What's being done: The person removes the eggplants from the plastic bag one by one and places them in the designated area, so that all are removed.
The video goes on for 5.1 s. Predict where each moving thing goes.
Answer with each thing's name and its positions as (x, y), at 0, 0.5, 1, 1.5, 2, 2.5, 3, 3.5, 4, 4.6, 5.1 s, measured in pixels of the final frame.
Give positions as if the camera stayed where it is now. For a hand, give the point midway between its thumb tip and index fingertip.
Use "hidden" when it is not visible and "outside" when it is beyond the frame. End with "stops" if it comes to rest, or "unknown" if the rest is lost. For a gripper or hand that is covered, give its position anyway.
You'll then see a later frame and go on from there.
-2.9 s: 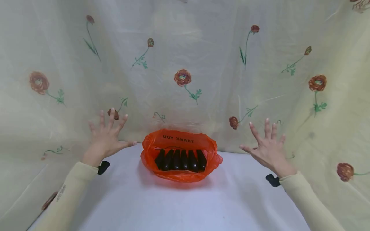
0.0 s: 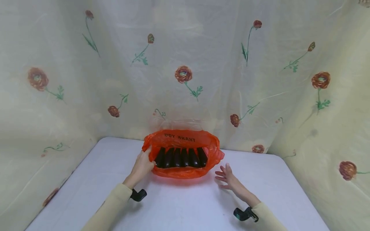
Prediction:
red plastic bag: (182, 154) (183, 155) (184, 154) (184, 155) (184, 156) (184, 156) (185, 157) (186, 159) (186, 159) (189, 159) (188, 162)
left hand: (160, 150) (162, 152) (164, 154) (164, 153) (164, 157) (168, 159) (171, 160) (178, 165) (170, 159) (175, 164) (181, 169)
right hand: (223, 161) (224, 164) (224, 166) (224, 170) (219, 171) (212, 161) (211, 143) (213, 141) stops

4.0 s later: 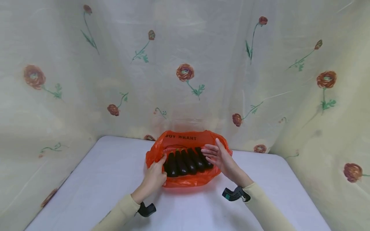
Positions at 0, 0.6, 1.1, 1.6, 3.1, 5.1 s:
red plastic bag: (187, 159) (190, 160) (190, 163) (190, 164) (192, 168) (193, 172)
left hand: (171, 159) (177, 164) (182, 170) (185, 174) stops
right hand: (212, 141) (214, 142) (213, 140) (208, 140) (212, 146) (211, 153)

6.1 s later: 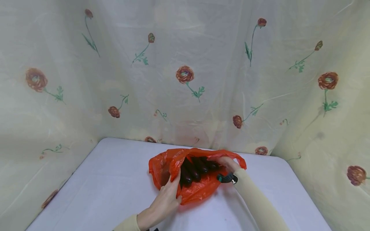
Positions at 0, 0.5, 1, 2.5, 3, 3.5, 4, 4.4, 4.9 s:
red plastic bag: (193, 174) (194, 173) (194, 172) (195, 170) (195, 169) stops
dark purple eggplant: (211, 164) (211, 163) (209, 161) (205, 164) (203, 165) (204, 166) (206, 169) (209, 170) (215, 168)
left hand: (186, 176) (185, 175) (185, 174) (182, 171) (180, 169) (180, 168) (180, 168) (179, 166) (177, 164)

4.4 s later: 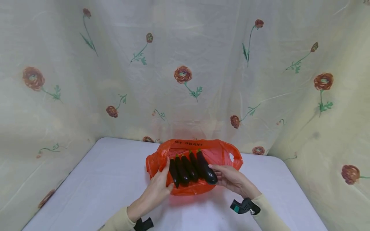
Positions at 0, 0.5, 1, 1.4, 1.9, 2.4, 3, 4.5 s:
dark purple eggplant: (207, 169) (212, 167) (217, 164) (224, 160) (236, 155) (247, 152) (254, 153) (250, 167)
right hand: (212, 162) (216, 161) (221, 160) (229, 158) (239, 153) (250, 149) (257, 149) (252, 163)

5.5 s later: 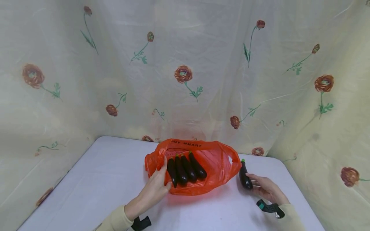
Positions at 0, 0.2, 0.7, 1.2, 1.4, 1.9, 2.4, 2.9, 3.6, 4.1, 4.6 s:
right hand: (248, 171) (249, 172) (249, 174) (250, 175) (250, 175) (251, 175) (250, 175) (251, 175) (253, 174) (256, 173) (256, 170)

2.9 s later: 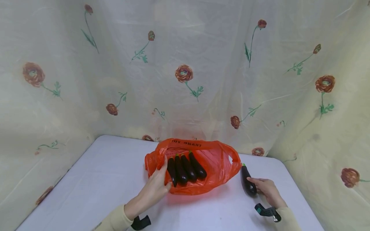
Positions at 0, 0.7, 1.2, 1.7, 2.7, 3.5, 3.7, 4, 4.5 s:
right hand: (251, 175) (253, 174) (256, 173) (256, 170) (252, 162) (251, 155) (250, 154) (246, 151) (236, 151)

